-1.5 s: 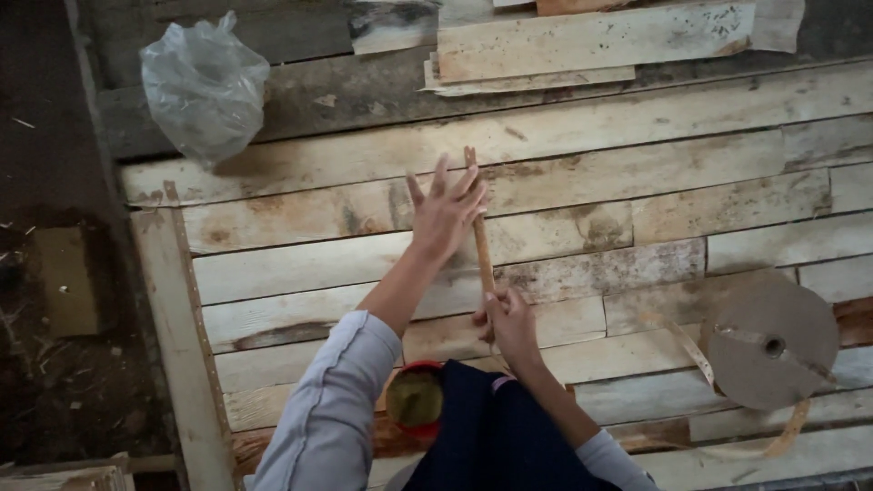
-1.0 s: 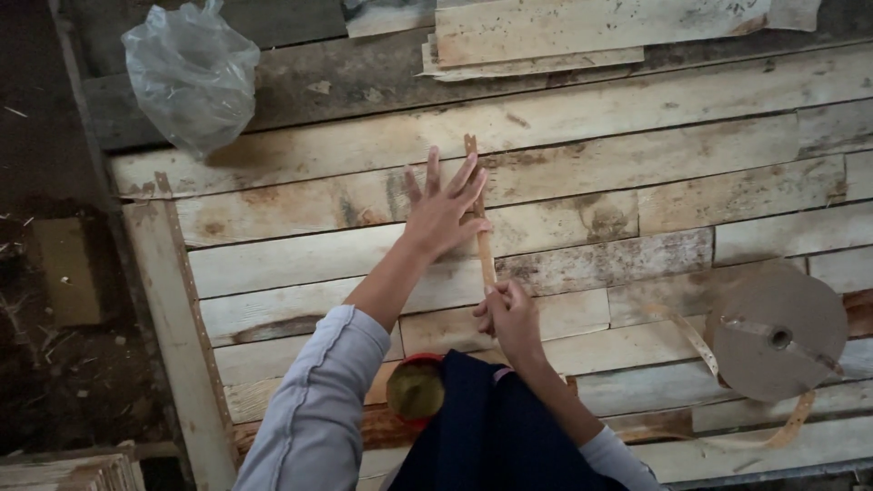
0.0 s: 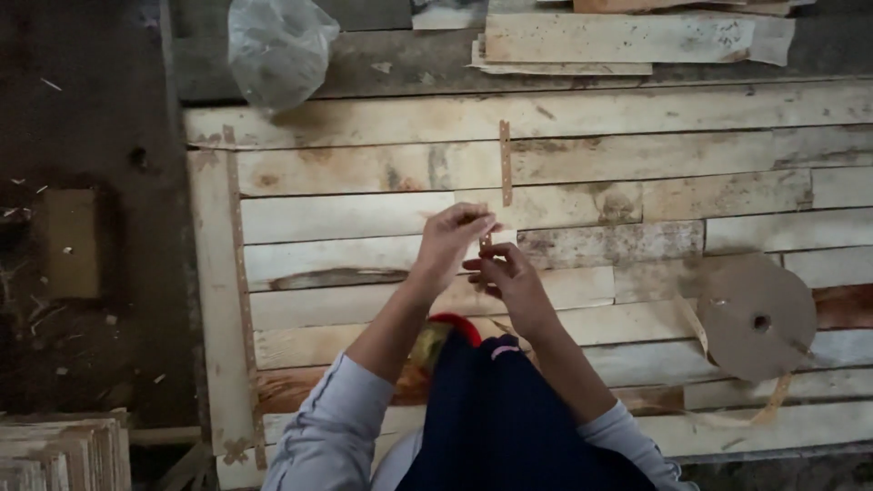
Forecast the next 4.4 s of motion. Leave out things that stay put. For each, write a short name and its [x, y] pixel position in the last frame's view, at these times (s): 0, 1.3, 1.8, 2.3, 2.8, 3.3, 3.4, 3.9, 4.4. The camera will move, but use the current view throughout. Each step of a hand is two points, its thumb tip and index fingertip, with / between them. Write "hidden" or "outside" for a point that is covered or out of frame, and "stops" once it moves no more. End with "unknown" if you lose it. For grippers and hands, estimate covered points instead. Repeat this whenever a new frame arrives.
long strip of perforated brown paper tape: [486, 243] [459, 225] [461, 233] [461, 243] [462, 248] [469, 247] [531, 273] [511, 261] [491, 250]
left hand: [500, 222]/[495, 216] [460, 189]/[458, 183] [460, 199]/[464, 186] [465, 220]/[467, 187] [468, 242]/[467, 187] [461, 240]/[465, 185] [460, 249]/[464, 185] [465, 257]/[458, 178] [472, 230]/[477, 199]
right hand: [485, 258]/[483, 253] [459, 236]/[457, 248] [456, 238]/[455, 250] [454, 251]/[453, 261] [453, 252]/[454, 264] [451, 251]/[456, 232] [464, 220]/[489, 208] [452, 174]/[492, 161] [468, 270]/[483, 253]

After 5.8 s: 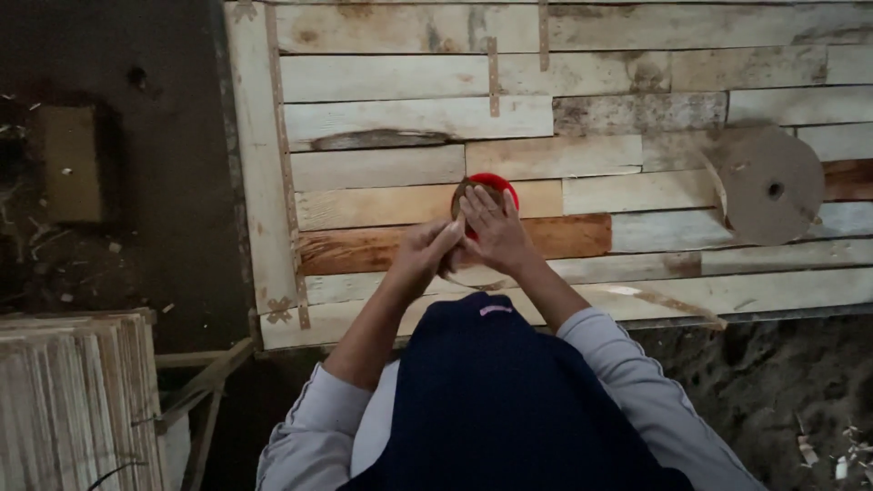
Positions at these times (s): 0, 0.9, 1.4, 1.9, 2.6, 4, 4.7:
long strip of perforated brown paper tape: [464, 280] [571, 179] [581, 129] [553, 133] [555, 131] [549, 158] [558, 169]
left hand: [459, 226]/[468, 247] [564, 192]/[568, 183] [568, 104]/[555, 96] [547, 91]/[544, 87] [556, 82]/[548, 78] [558, 154]/[553, 98] [552, 159]/[544, 92]
right hand: [462, 236]/[459, 199] [574, 135]/[567, 116] [599, 158]/[594, 148] [568, 164]/[556, 173] [560, 168]/[550, 174] [551, 170]/[547, 180] [542, 90]/[581, 78]

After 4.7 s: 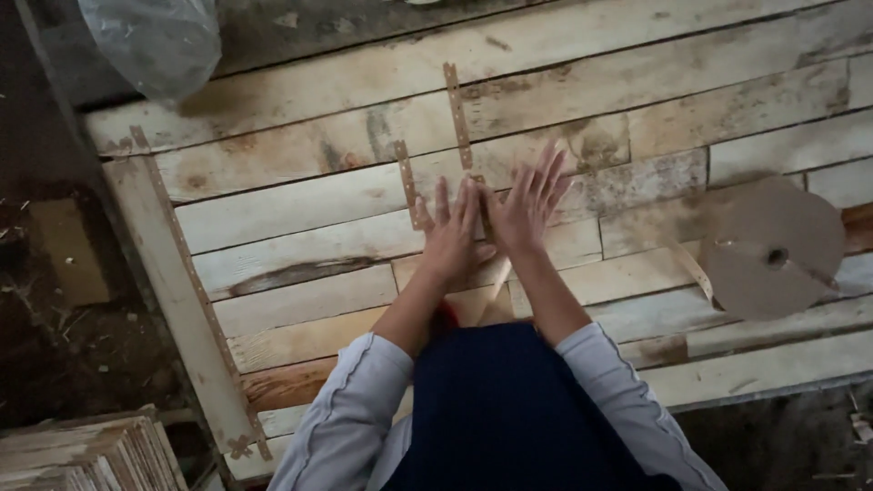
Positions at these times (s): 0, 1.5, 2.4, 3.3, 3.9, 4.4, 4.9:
long strip of perforated brown paper tape: [501, 277] [445, 452] [387, 424] [359, 334] [310, 360] [300, 357] [382, 398]
red bowl with a green sponge: [443, 316] [417, 314] [324, 356] stops
left hand: [497, 257]/[476, 185] [390, 297]/[391, 281] [386, 437]/[382, 433] [319, 291]/[318, 281] [276, 348]/[271, 336] [268, 354]/[264, 341] [275, 361]/[276, 346]
right hand: [473, 185]/[518, 164] [460, 416]/[462, 391] [405, 414]/[385, 385] [387, 374]/[386, 373] [313, 357]/[306, 314] [318, 373]/[321, 348] [307, 388]/[298, 361]

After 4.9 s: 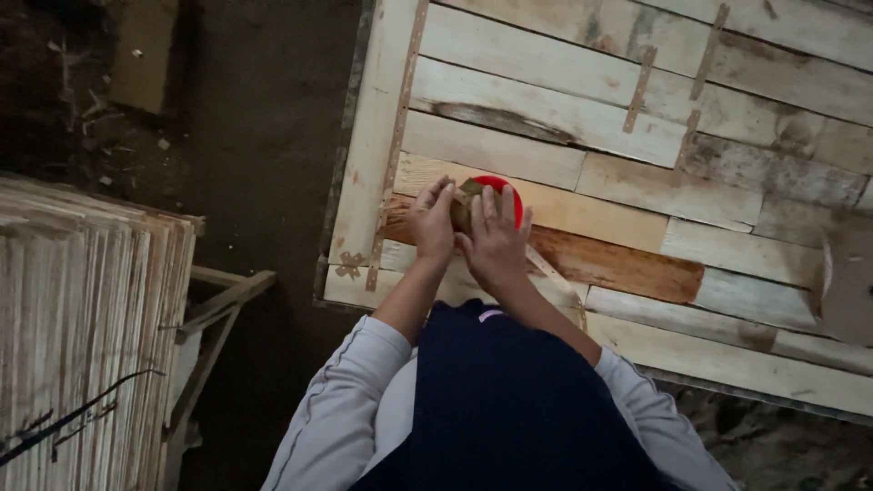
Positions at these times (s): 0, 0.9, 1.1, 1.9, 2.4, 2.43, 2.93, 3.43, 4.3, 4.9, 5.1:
long strip of perforated brown paper tape: [540, 262] [599, 166] [599, 170] [570, 183] [569, 184] [568, 184] [570, 190] [568, 198] [570, 201] [578, 192] [575, 213]
left hand: [452, 186]/[449, 177] [622, 126]/[618, 74] [619, 128]/[617, 109] [581, 131]/[582, 131] [577, 138]/[573, 111] [577, 139]/[571, 110] [590, 153]/[594, 138] [572, 184]/[587, 143] [559, 194]/[595, 134] [564, 207]/[581, 134] [574, 209]/[593, 133]
right hand: [456, 231]/[472, 197] [586, 201]/[573, 195] [608, 200]/[583, 198] [559, 213]/[557, 216] [560, 211]/[558, 217] [560, 211]/[558, 217] [557, 211]/[554, 217] [559, 205]/[557, 217] [576, 176]/[620, 160] [574, 152]/[617, 150] [565, 195]/[611, 184]

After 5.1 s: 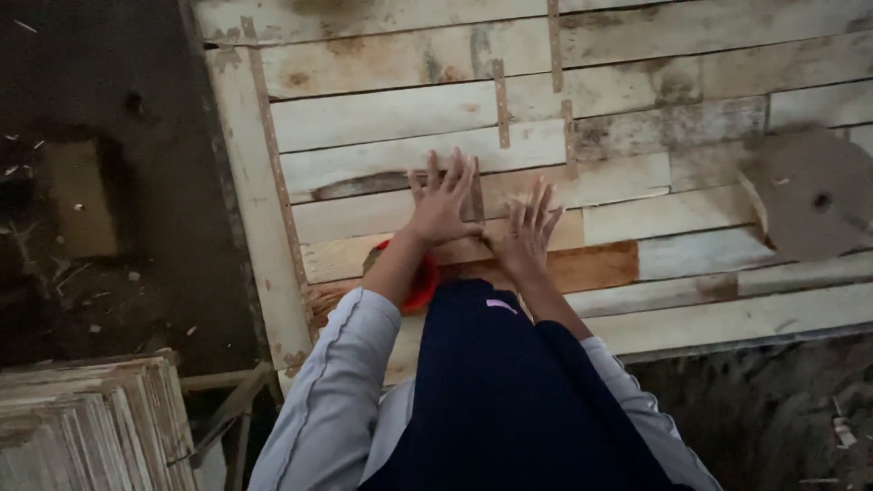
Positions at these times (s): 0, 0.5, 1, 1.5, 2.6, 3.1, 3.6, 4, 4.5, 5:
long strip of perforated brown paper tape: [487, 243] [452, 300] [464, 328] [317, 266] [579, 233] [579, 230] [577, 237] [574, 243] [576, 247] [573, 275]
left hand: [488, 237]/[475, 162] [446, 271]/[441, 231] [363, 258]/[362, 250] [233, 243]/[224, 237] [566, 199]/[564, 196] [575, 196]/[571, 196] [570, 207]/[574, 195] [572, 221]/[573, 190] [585, 252]/[571, 193] [569, 252]/[570, 195]
right hand: [471, 230]/[510, 204] [449, 254]/[443, 242] [384, 307]/[373, 273] [372, 310]/[381, 265] [587, 259]/[578, 274] [582, 255]/[571, 267] [584, 255]/[576, 272] [577, 256]/[572, 273] [576, 258]/[573, 274] [577, 244]/[583, 235]

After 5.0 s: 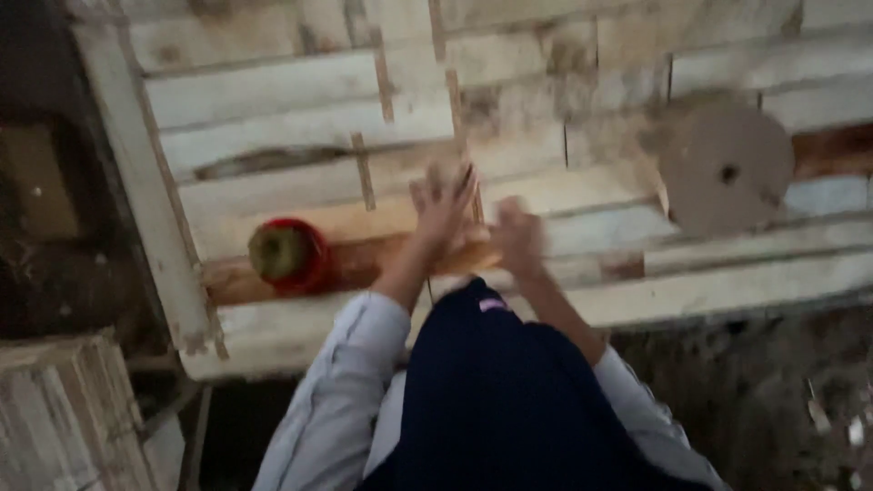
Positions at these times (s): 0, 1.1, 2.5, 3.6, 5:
long strip of perforated brown paper tape: [484, 252] [506, 262] [208, 263] [434, 303] [436, 308]
left hand: [479, 228]/[475, 169] [488, 237]/[472, 159] [139, 270]/[122, 267] [424, 269]/[424, 269] [438, 275]/[437, 257]
right hand: [487, 220]/[496, 211] [494, 224]/[497, 204] [275, 278]/[280, 231] [435, 331]/[430, 336] [439, 327]/[432, 334]

